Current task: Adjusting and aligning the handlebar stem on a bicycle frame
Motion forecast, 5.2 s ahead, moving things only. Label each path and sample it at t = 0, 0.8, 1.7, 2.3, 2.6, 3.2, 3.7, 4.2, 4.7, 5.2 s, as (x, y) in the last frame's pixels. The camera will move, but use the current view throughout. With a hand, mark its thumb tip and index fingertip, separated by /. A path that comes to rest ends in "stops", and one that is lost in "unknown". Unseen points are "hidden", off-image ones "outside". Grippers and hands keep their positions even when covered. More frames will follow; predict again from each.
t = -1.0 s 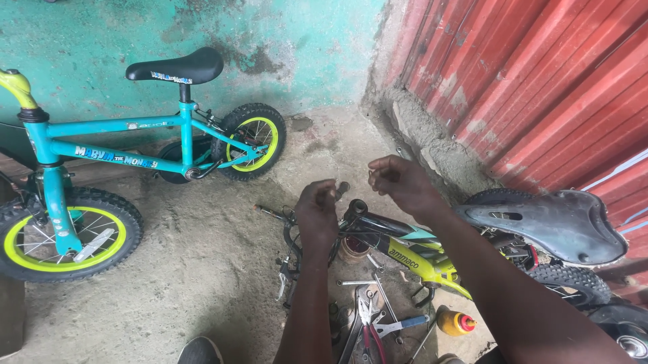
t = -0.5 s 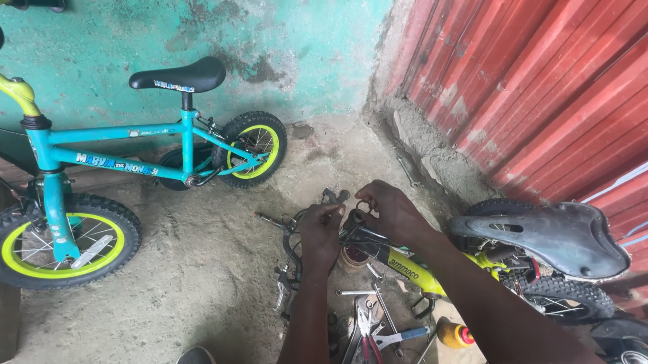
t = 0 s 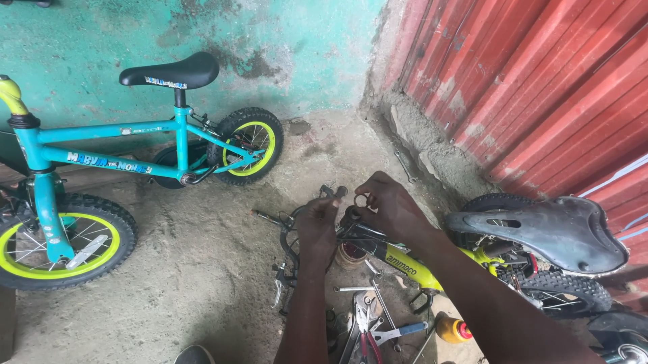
thin metal ring washer: (361, 200) (370, 195) (365, 199) (372, 214) (374, 206) (374, 205) (377, 205) (375, 206) hidden hidden
left hand: (337, 204)/(341, 203) (330, 202)/(330, 196) (363, 206)/(361, 187) (362, 217)/(368, 200) (361, 213)/(372, 201) (363, 209)/(368, 198) (363, 212)/(369, 200) (366, 209)/(363, 196) (313, 229)/(318, 223) (319, 286)/(321, 295)
right hand: (363, 211)/(356, 195) (374, 204)/(369, 191) (372, 201)/(366, 198) (378, 215)/(373, 212) (381, 211)/(377, 206) (383, 210)/(378, 205) (384, 211)/(379, 207) (384, 206)/(379, 205) (365, 270)/(363, 279) (328, 304)/(328, 300)

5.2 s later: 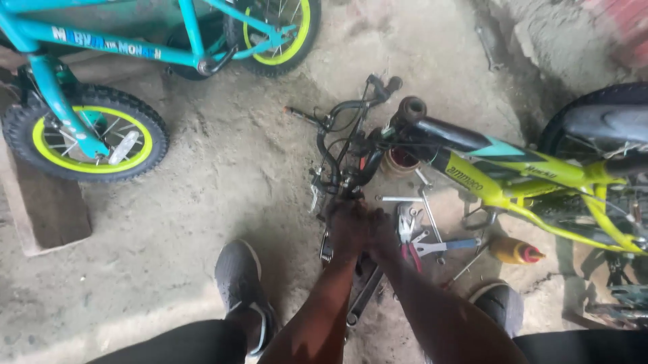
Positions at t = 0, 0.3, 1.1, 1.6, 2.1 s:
metal headset locknut: hidden hidden (404, 106) (405, 116) (402, 120)
left hand: (358, 201)/(360, 211) (393, 198)/(387, 211) (409, 139)/(394, 96) (410, 127)/(401, 100) (409, 135)/(402, 101)
right hand: (367, 220)/(367, 215) (396, 199)/(394, 202) (420, 114)/(402, 94) (410, 115)/(404, 103) (416, 125)/(396, 106)

